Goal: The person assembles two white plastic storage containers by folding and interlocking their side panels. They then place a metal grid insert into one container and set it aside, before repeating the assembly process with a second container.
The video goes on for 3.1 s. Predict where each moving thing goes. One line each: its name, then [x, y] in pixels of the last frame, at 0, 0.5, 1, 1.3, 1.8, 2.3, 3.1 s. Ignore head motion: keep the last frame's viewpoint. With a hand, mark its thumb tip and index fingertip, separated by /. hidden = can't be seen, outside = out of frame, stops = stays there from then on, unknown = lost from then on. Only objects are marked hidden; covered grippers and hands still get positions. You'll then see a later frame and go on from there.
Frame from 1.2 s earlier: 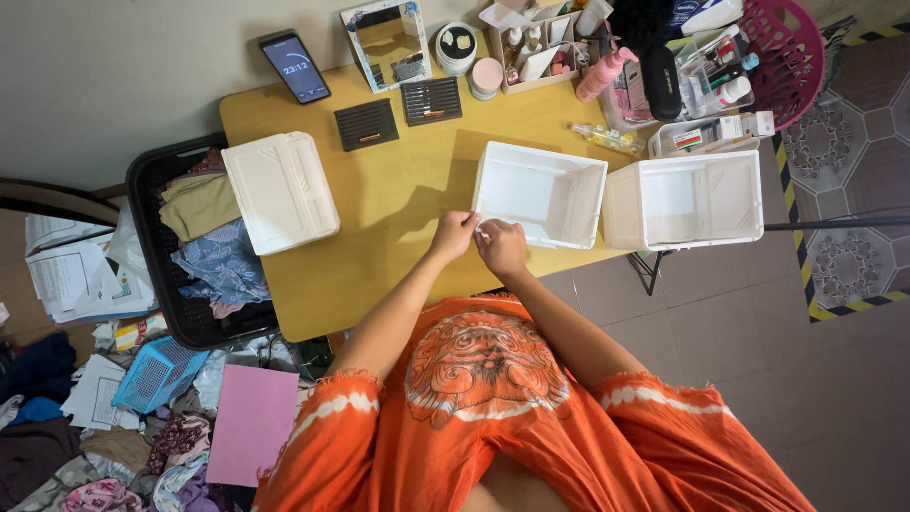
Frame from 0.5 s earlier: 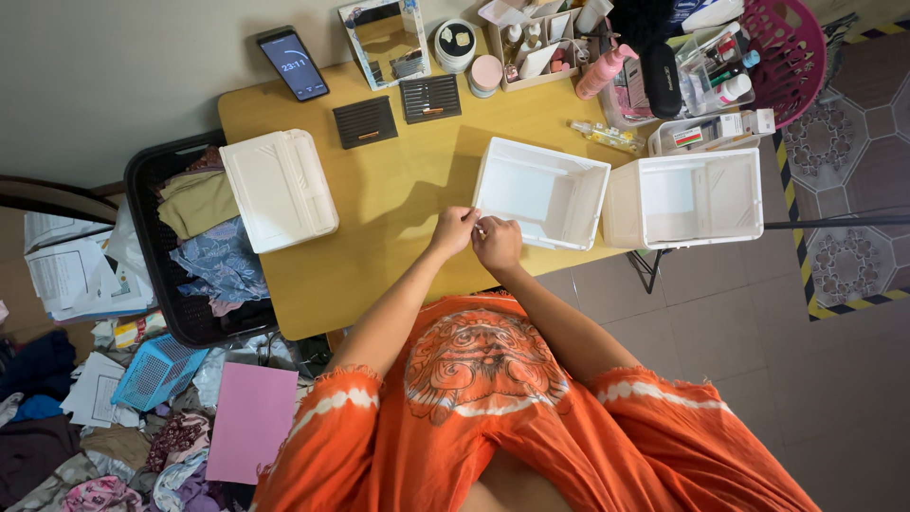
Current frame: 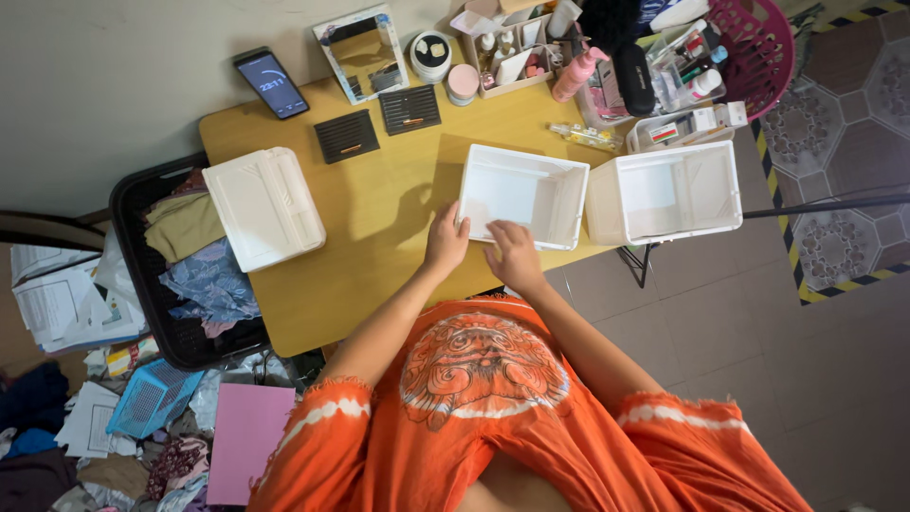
white plastic storage container: [522, 196] [514, 202] [502, 190] [494, 184] stops
left hand: [467, 218]/[459, 202] [526, 255]/[532, 235] [517, 271]/[520, 257] [506, 253]/[507, 232] [516, 247]/[517, 238] [523, 245]/[523, 241] [522, 241]/[522, 238]
right hand: [487, 249]/[489, 226] [569, 231]/[578, 221] [555, 226]/[557, 212] [548, 222]/[551, 208] stops

